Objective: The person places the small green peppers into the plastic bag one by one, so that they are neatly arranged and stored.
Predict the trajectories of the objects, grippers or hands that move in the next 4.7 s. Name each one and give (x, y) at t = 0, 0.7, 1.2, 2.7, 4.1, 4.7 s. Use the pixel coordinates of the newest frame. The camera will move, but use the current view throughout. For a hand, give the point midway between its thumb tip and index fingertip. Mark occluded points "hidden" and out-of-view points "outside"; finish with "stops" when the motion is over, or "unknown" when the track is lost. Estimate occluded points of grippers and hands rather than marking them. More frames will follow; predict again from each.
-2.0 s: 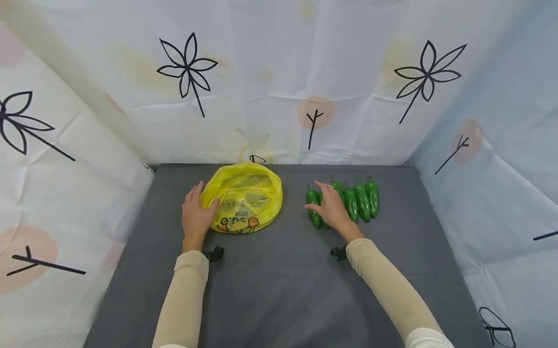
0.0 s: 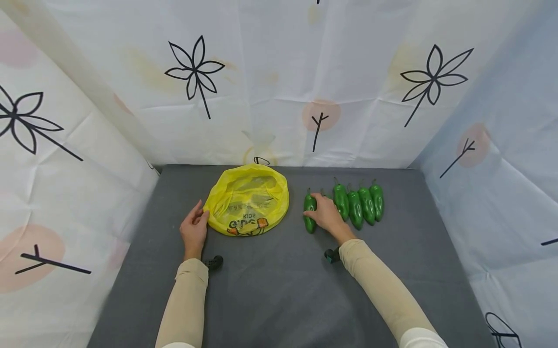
small green pepper: (310, 212) (309, 209) (304, 200) (274, 190) (242, 198) (236, 201)
right hand: (307, 203) (306, 200) (303, 191) (272, 180) (242, 188) (235, 192)

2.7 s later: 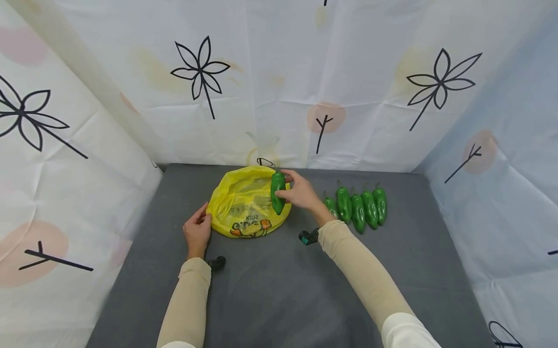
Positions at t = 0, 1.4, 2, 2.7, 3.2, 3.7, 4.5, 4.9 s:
small green pepper: (277, 191) (245, 199) (239, 202) (238, 208) stops
right hand: (276, 182) (245, 189) (238, 193) (239, 195) (241, 194) (241, 193) (250, 194) (258, 196)

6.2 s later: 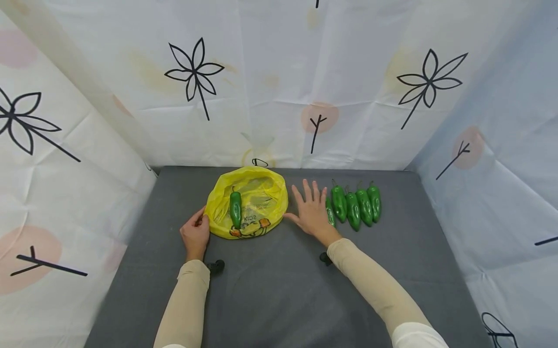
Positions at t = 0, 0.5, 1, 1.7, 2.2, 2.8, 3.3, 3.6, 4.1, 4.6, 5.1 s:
small green pepper: (329, 214) hidden hidden (323, 212) (319, 211) (316, 204) (307, 196) (298, 194) (281, 193) (270, 192) (262, 193)

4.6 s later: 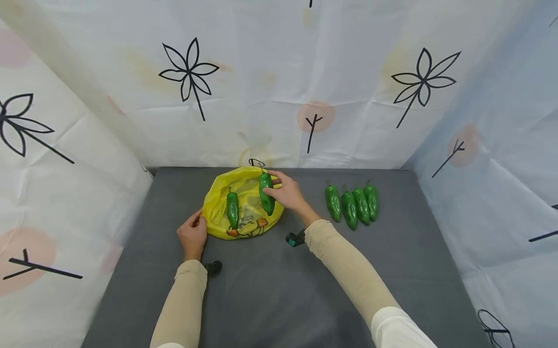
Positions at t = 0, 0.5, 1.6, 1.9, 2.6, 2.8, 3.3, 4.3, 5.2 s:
small green pepper: (266, 192) (258, 193) (245, 200) (244, 203) stops
right hand: (263, 180) (256, 182) (242, 189) (242, 192) (241, 197) (241, 198) (241, 193) (240, 188) unknown

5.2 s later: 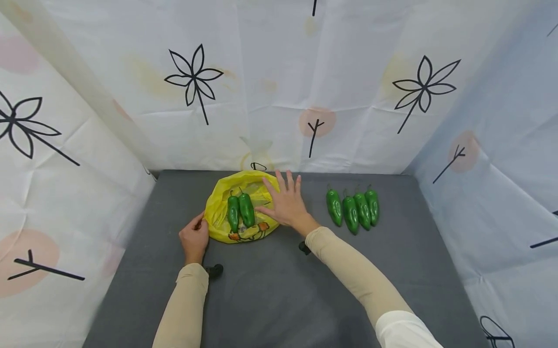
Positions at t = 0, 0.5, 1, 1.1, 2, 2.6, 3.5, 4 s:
small green pepper: (334, 206) (334, 206) (334, 206) (334, 206) (333, 206) (333, 205) (327, 208) (318, 207)

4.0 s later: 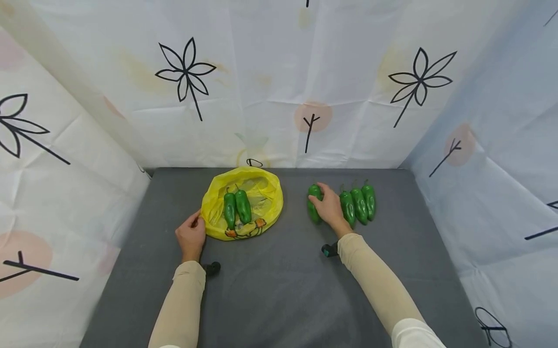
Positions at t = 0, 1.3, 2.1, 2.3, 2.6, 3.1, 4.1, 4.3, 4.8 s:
small green pepper: (315, 203) (284, 190) (270, 191) (267, 193) (262, 196) (254, 198) (250, 201) stops
right hand: (313, 190) (282, 177) (268, 179) (265, 180) (260, 183) (252, 187) (249, 191) stops

